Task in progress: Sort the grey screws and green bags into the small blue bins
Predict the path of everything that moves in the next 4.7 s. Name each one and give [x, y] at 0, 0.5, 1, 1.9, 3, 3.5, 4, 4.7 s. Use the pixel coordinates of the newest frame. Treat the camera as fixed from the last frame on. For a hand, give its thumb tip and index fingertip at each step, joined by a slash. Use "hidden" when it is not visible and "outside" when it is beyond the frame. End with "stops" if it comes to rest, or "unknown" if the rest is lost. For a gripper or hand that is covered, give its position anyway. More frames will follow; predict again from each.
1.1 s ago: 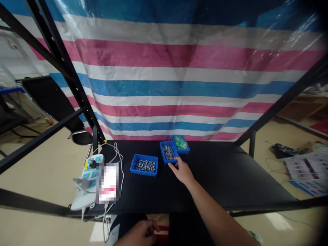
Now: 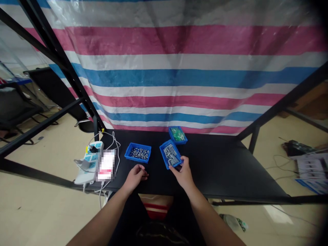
small blue plastic bin: [171, 154] [168, 153] [168, 153] [170, 152] [160, 136] stops
pile of grey screws: [171, 154] [165, 155] [160, 155] [162, 160] [159, 162] [158, 161] [155, 162] [157, 160]
left hand: [147, 171]/[144, 169] [163, 177]/[158, 159] [166, 172]/[160, 156] [167, 172]/[163, 157] [143, 162]/[140, 164] [130, 151]/[126, 154] [128, 154]/[125, 157] [128, 157]/[123, 156]
right hand: [171, 165]/[179, 158] [171, 166]/[172, 159] [171, 167]/[172, 161] [173, 167]/[174, 161] [162, 147]/[160, 140] [154, 173]/[160, 154] [147, 167]/[149, 148] [151, 172]/[152, 160]

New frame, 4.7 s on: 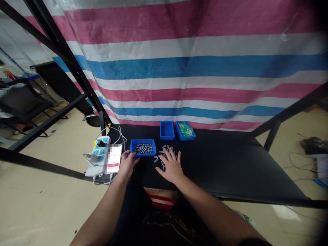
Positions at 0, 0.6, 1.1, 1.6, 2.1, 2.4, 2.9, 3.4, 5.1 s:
small blue plastic bin: [143, 148] [149, 148] [152, 148] [154, 149] [157, 149] [159, 150] [159, 150] [159, 147] [149, 127]
left hand: [135, 152]/[130, 151] [143, 154]/[138, 147] [149, 156]/[143, 147] [151, 159]/[145, 147] [155, 161]/[151, 148] [156, 161]/[152, 148] [155, 161]/[154, 148] [153, 158]/[151, 146] [145, 130]/[142, 126]
right hand: [157, 167]/[159, 156] [155, 161]/[164, 144] [156, 159]/[165, 145] [157, 159]/[166, 146] [157, 159]/[168, 147] [158, 159]/[168, 146] [158, 158]/[168, 146] [158, 158]/[168, 146] [157, 163]/[162, 150]

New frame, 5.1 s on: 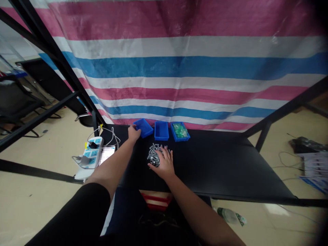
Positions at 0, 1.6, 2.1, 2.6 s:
small blue plastic bin: [143, 128] [151, 128] [152, 130] [153, 131]
blue bin of green bags: [180, 131] [184, 136] [186, 141] [185, 150]
left hand: [140, 130]/[136, 126] [163, 139]/[164, 138] [165, 139]/[167, 138] [166, 172]/[164, 156]
right hand: [150, 164]/[156, 151] [185, 146]/[188, 143] [191, 148]/[195, 146] [192, 159]/[195, 155]

